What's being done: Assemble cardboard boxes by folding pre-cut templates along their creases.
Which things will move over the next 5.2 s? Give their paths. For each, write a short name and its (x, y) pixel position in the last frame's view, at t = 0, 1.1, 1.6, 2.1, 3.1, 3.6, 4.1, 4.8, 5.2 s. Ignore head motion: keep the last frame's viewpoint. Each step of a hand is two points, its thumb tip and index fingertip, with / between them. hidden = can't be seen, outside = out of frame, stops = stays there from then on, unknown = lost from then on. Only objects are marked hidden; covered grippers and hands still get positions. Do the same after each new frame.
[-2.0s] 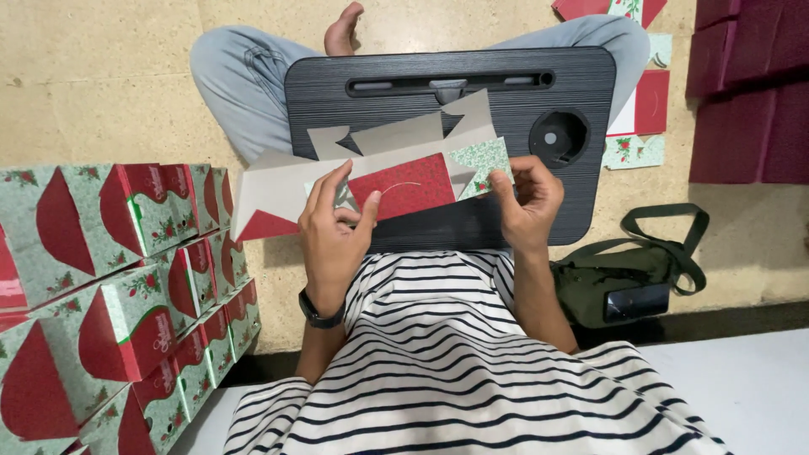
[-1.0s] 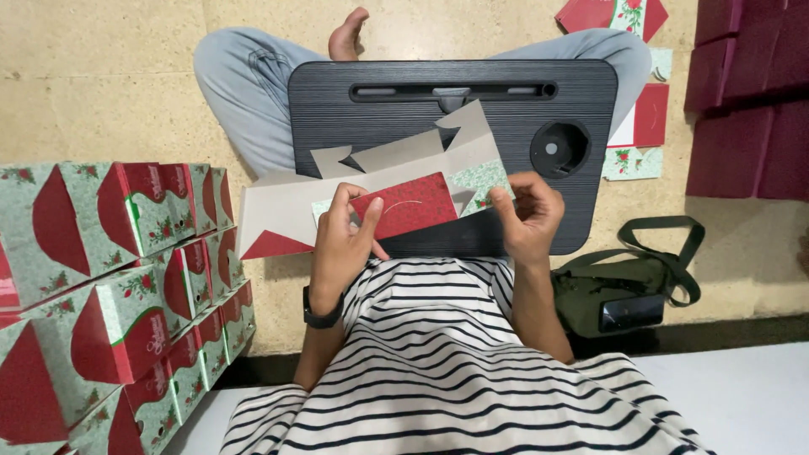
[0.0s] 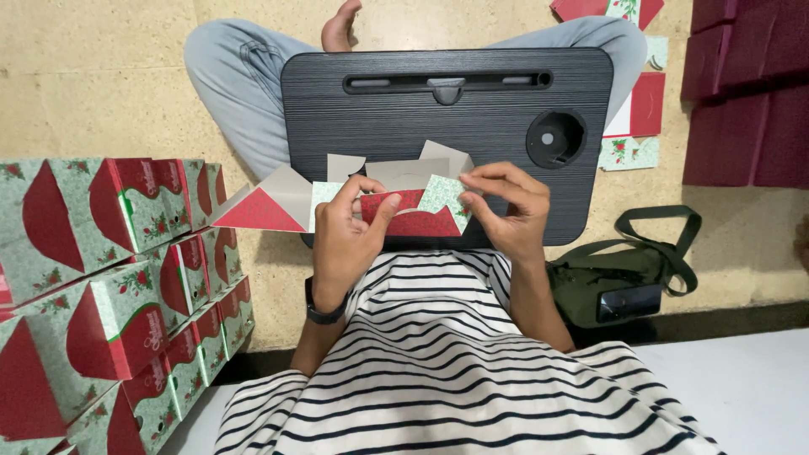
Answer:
red and green floral cardboard box: (389, 196) (398, 191) (410, 205) (419, 206) (428, 207) (432, 203) (433, 201) (431, 198) (424, 197)
left hand: (392, 199)/(382, 198) (342, 192)/(328, 170) (400, 210)/(379, 179) (404, 204)/(400, 185) (423, 252)/(426, 195) (424, 252)/(429, 186) (416, 256)/(389, 163) (452, 276)/(446, 212) (431, 238)/(455, 172)
right hand: (457, 192)/(461, 180) (467, 178)/(465, 175) (450, 201)/(447, 202) (448, 203)/(447, 201) (449, 198)/(448, 197) (454, 192)/(453, 188) (458, 184)/(456, 182) (512, 164)/(492, 152) (524, 158)/(504, 150)

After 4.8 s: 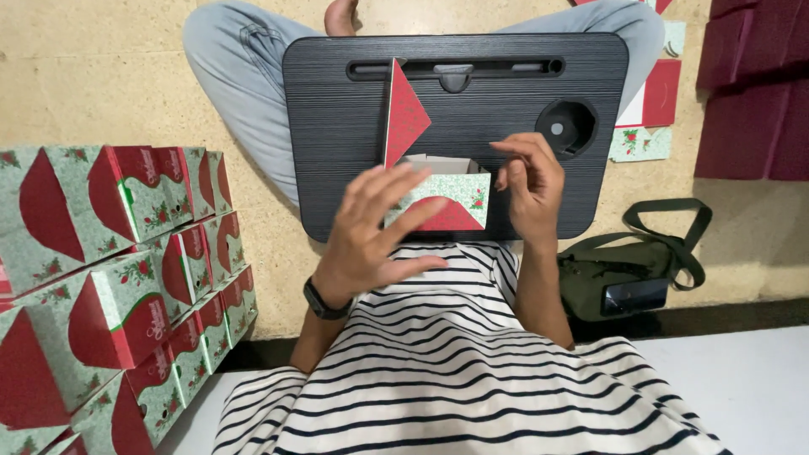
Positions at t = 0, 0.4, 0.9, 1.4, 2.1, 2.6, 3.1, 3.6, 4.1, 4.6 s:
red and green floral cardboard box: (434, 190) (426, 189) (388, 125) (388, 112) (398, 148) (436, 187) (431, 201) stops
left hand: (454, 270)/(448, 205) (433, 230)/(458, 163) (378, 181)/(335, 127) (434, 188)/(412, 124) (395, 203)/(403, 169) (407, 208)/(410, 190) (415, 214)/(411, 206) (419, 208)/(418, 173) (417, 211)/(410, 172) (420, 208)/(418, 181)
right hand: (517, 155)/(497, 142) (530, 149)/(509, 139) (476, 179)/(475, 137) (448, 169)/(447, 169) (449, 203)/(449, 175) (455, 196)/(464, 179) (450, 200)/(459, 184) (455, 199)/(464, 177) (446, 203)/(456, 181) (458, 190)/(451, 181)

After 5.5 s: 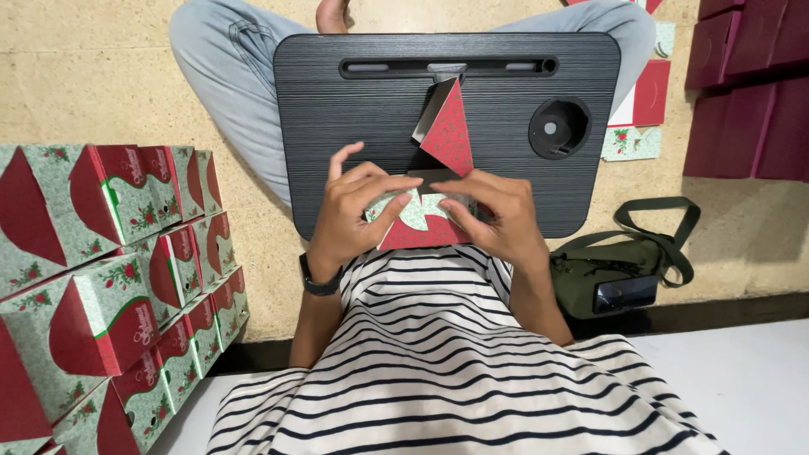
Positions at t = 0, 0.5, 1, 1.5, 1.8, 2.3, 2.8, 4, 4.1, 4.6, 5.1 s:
red and green floral cardboard box: (425, 205) (425, 198) (424, 196) (431, 198) (434, 193) (429, 183) (428, 185) (407, 184) (405, 175) (399, 139) (397, 143)
left hand: (411, 197)/(419, 183) (420, 212)/(405, 168) (415, 202)/(398, 173) (429, 214)/(429, 174) (420, 250)/(407, 174) (412, 234)/(392, 152) (407, 234)/(390, 166) (372, 183)/(373, 147) (368, 173)/(373, 143) (381, 180)/(334, 126) (313, 196)/(307, 127)
right hand: (442, 198)/(434, 189) (447, 191)/(442, 185) (449, 192)/(443, 191) (450, 189)/(446, 186) (453, 184)/(449, 179) (451, 229)/(475, 150) (443, 225)/(462, 160) (486, 187)/(472, 181) (486, 183)/(464, 181) (492, 171)/(479, 186) (478, 154)/(491, 105)

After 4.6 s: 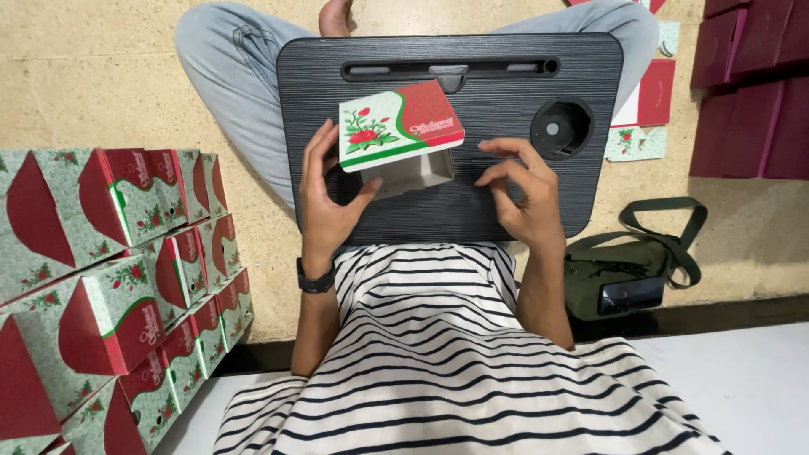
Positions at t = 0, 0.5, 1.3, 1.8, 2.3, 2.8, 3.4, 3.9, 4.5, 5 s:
red and green floral cardboard box: (399, 139) (397, 143) (400, 150) (398, 146) (396, 141) (395, 144) (412, 149) (426, 185) (426, 202) (425, 200)
left hand: (382, 180)/(335, 127) (314, 196)/(308, 128) (380, 213)/(378, 174) (376, 202)/(378, 189) (376, 204)/(371, 189) (324, 184)/(313, 117) (347, 182)/(361, 106) (402, 217)/(404, 200) (419, 233)/(418, 231) (417, 232)/(414, 226)
right hand: (493, 170)/(479, 186) (479, 153)/(491, 105) (445, 191)/(441, 151) (447, 179)/(445, 175) (455, 177)/(455, 179) (444, 170)/(471, 135) (439, 190)/(460, 120) (447, 213)/(459, 189) (429, 231)/(434, 228) (441, 232)/(448, 219)

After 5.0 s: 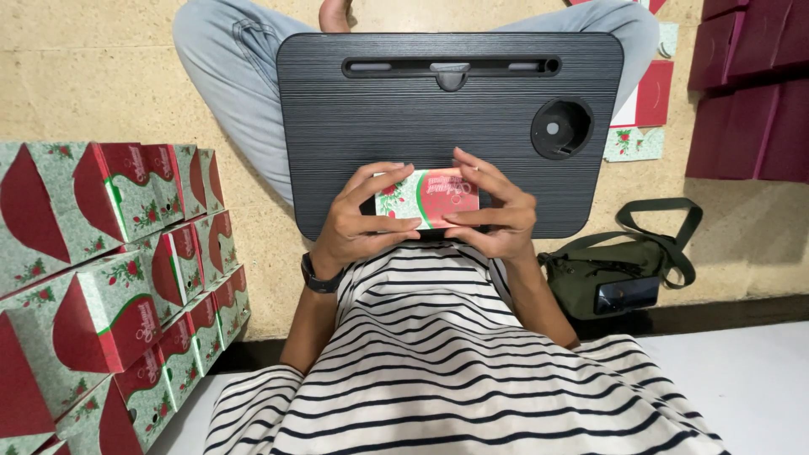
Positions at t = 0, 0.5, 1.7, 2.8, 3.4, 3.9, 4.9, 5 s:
red and green floral cardboard box: (427, 200) (429, 236) (428, 237) (392, 177) (302, 70) outside outside outside
left hand: (419, 232)/(417, 226) (403, 248)/(405, 183) (317, 125)/(328, 107) (354, 172)/(351, 139) (332, 108)/(334, 67) (405, 77)/(375, 42) (393, 63)/(367, 62) (405, 70)/(378, 65)
right hand: (443, 232)/(450, 219) (475, 217)/(468, 170) (527, 157)/(517, 133) (440, 191)/(445, 131) (371, 136)/(385, 34) outside outside (31, 215)/outside

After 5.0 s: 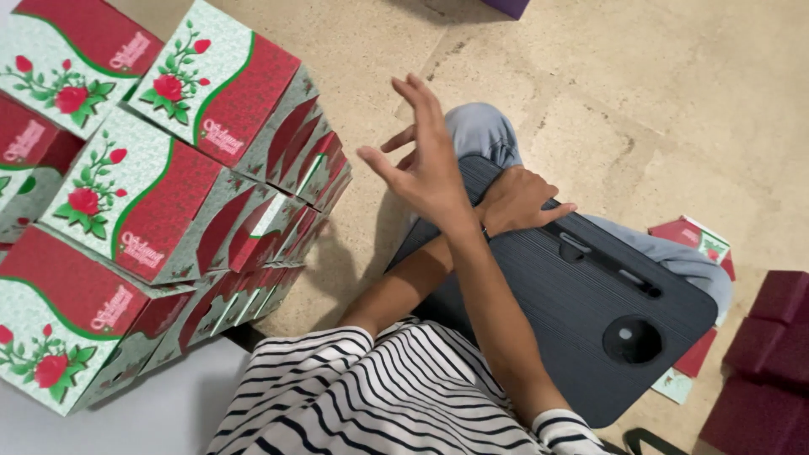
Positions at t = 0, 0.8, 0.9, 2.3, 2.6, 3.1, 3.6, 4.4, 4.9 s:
flat floral box template with grey back: (689, 329) (689, 329) (689, 329) (689, 329) (689, 329) (689, 334) (710, 329) (752, 300) (685, 301)
left hand: (552, 209)/(529, 196) (597, 223)/(562, 214) (597, 218)/(563, 210) (580, 203)/(549, 200) (573, 198)/(542, 197) (568, 197)/(539, 194) (558, 217)/(563, 183) (520, 251)/(533, 244) (557, 274)/(554, 281)
right hand: (361, 148)/(392, 81) (654, 308)/(687, 300) (658, 331)/(703, 327) (641, 365)/(638, 375) (637, 361)/(638, 375) (627, 359)/(627, 378) (663, 379)/(661, 379) (634, 302)/(636, 305) (569, 299)/(571, 299)

